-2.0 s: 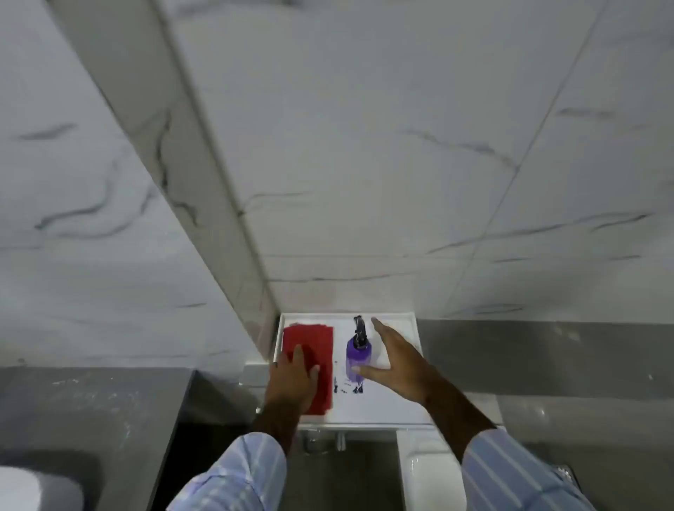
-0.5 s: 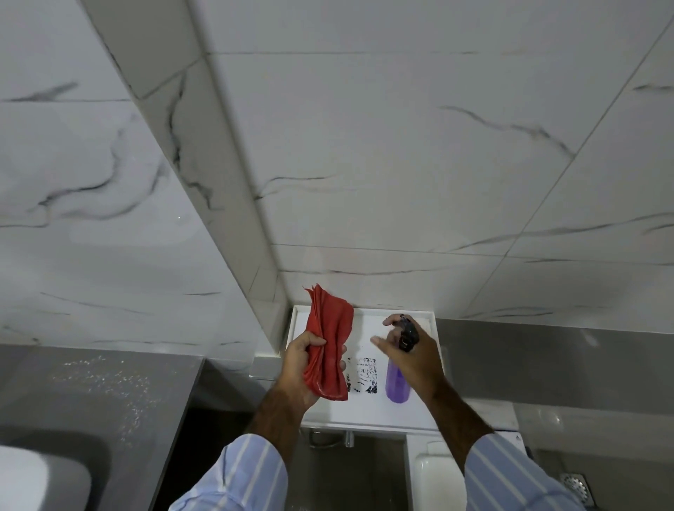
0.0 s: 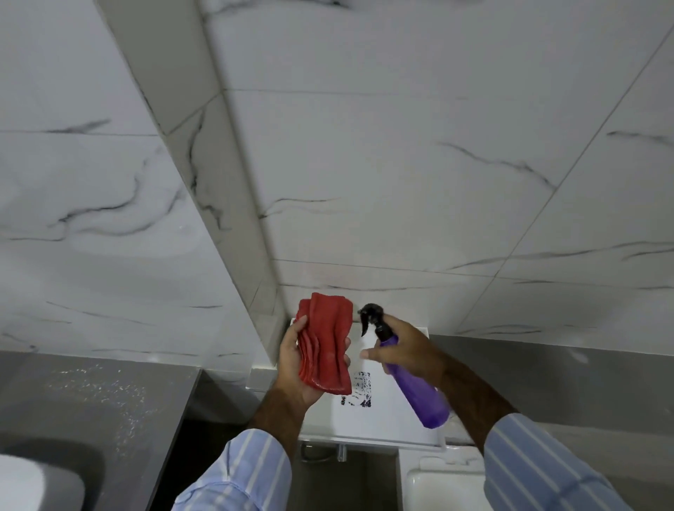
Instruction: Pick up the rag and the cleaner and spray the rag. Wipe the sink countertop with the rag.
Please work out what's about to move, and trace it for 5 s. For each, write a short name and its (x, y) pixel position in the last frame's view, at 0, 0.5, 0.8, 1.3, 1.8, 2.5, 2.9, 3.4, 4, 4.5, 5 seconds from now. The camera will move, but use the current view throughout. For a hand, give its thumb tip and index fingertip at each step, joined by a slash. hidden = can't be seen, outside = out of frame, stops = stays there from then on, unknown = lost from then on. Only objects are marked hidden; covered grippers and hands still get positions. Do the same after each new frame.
red rag: (325, 343) (335, 332) (330, 335) (325, 338) (315, 359) (305, 383) (201, 430) (34, 393) (47, 385) (47, 394) (56, 389)
purple spray bottle: (408, 374) (415, 362) (412, 369) (405, 369) (374, 353) (364, 345) (364, 345) hidden hidden hidden hidden
left hand: (317, 319)/(344, 322) (301, 300)/(353, 312) (297, 304)/(349, 317) (292, 307)/(344, 318) (284, 327)/(333, 337) (312, 369)/(331, 369) (200, 441)/(237, 424) (16, 410)/(15, 401) (22, 399)/(31, 390) outside outside
right hand: (362, 355)/(366, 336) (362, 354)/(369, 342) (352, 364)/(363, 351) (345, 364)/(361, 351) (355, 328)/(356, 334) (384, 355)/(392, 376) (216, 376)/(221, 371) (58, 386)/(65, 371) (94, 386)/(68, 375) (33, 402)/(24, 386) (34, 405)/(30, 385)

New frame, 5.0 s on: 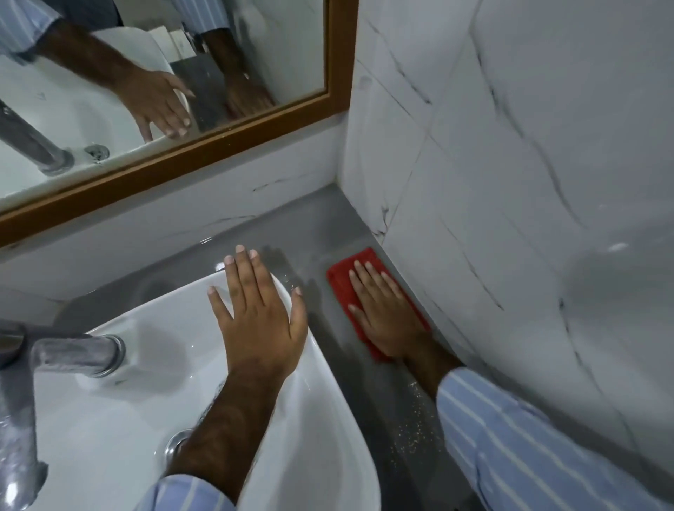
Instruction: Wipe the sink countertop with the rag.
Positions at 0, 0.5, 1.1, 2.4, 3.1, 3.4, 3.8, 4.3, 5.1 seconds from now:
red rag: (374, 302) (428, 372) (426, 361) (476, 445) (417, 431) (414, 474) (407, 469) (401, 508) outside
left hand: (296, 286)/(253, 254) (293, 287)/(252, 257) (292, 289)/(249, 255) (294, 472)/(258, 411) outside outside outside outside outside
right hand: (353, 304)/(357, 272) (403, 367)/(417, 334) (405, 361)/(417, 325) (455, 450)/(468, 408) (393, 430)/(387, 385) (381, 474)/(376, 424) (380, 461)/(391, 411) (379, 510)/(401, 459) outside

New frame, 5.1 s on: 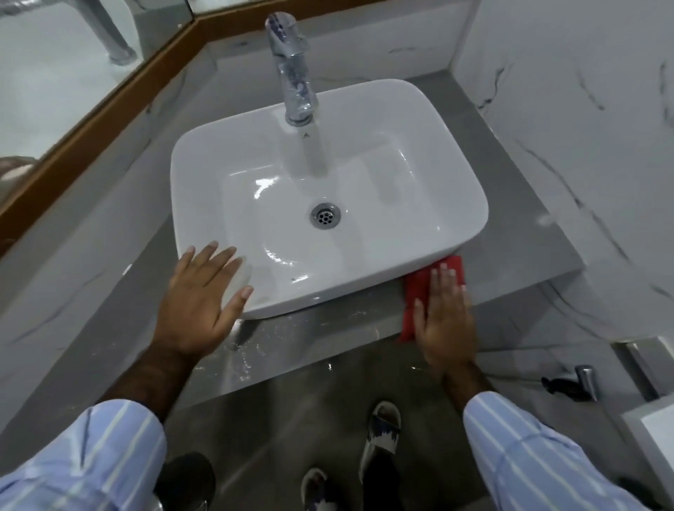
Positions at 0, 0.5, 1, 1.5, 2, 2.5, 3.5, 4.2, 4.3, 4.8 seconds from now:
red rag: (431, 299) (395, 312) (336, 333) (253, 356) (191, 303) (192, 304) (127, 397) (145, 360) (126, 368) (144, 375)
left hand: (247, 282)/(238, 263) (223, 275)/(222, 246) (188, 292)/(157, 254) (43, 358)/(9, 313) outside outside outside outside stops
right hand: (418, 303)/(438, 273) (381, 317)/(401, 286) (328, 340)/(336, 306) (247, 370)/(253, 328) (175, 304)/(184, 270) (166, 306)/(182, 270) (111, 418)/(96, 381) (115, 359)/(139, 319) (91, 366)/(119, 326) (118, 382)/(127, 341)

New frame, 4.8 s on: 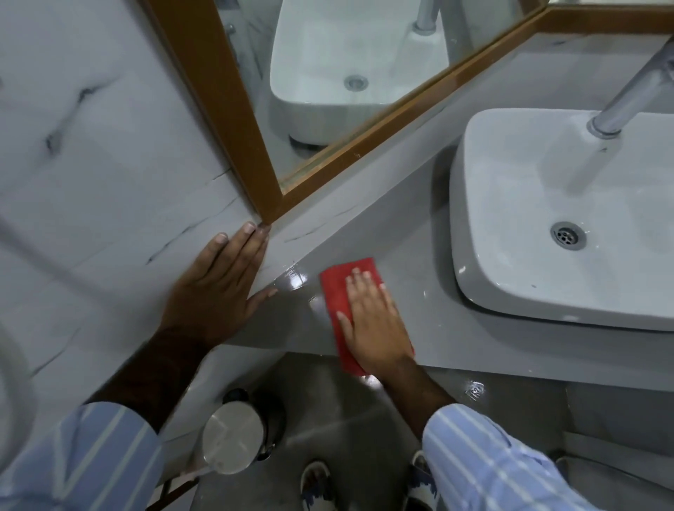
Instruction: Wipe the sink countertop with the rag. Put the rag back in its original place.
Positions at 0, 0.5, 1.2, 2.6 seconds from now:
red rag: (361, 315) (402, 326) (372, 334) outside
left hand: (268, 282)/(255, 226) (269, 283)/(257, 227) (309, 289)/(289, 257) outside
right hand: (341, 311)/(353, 278) (392, 334)/(401, 298) (363, 338)/(361, 303) outside

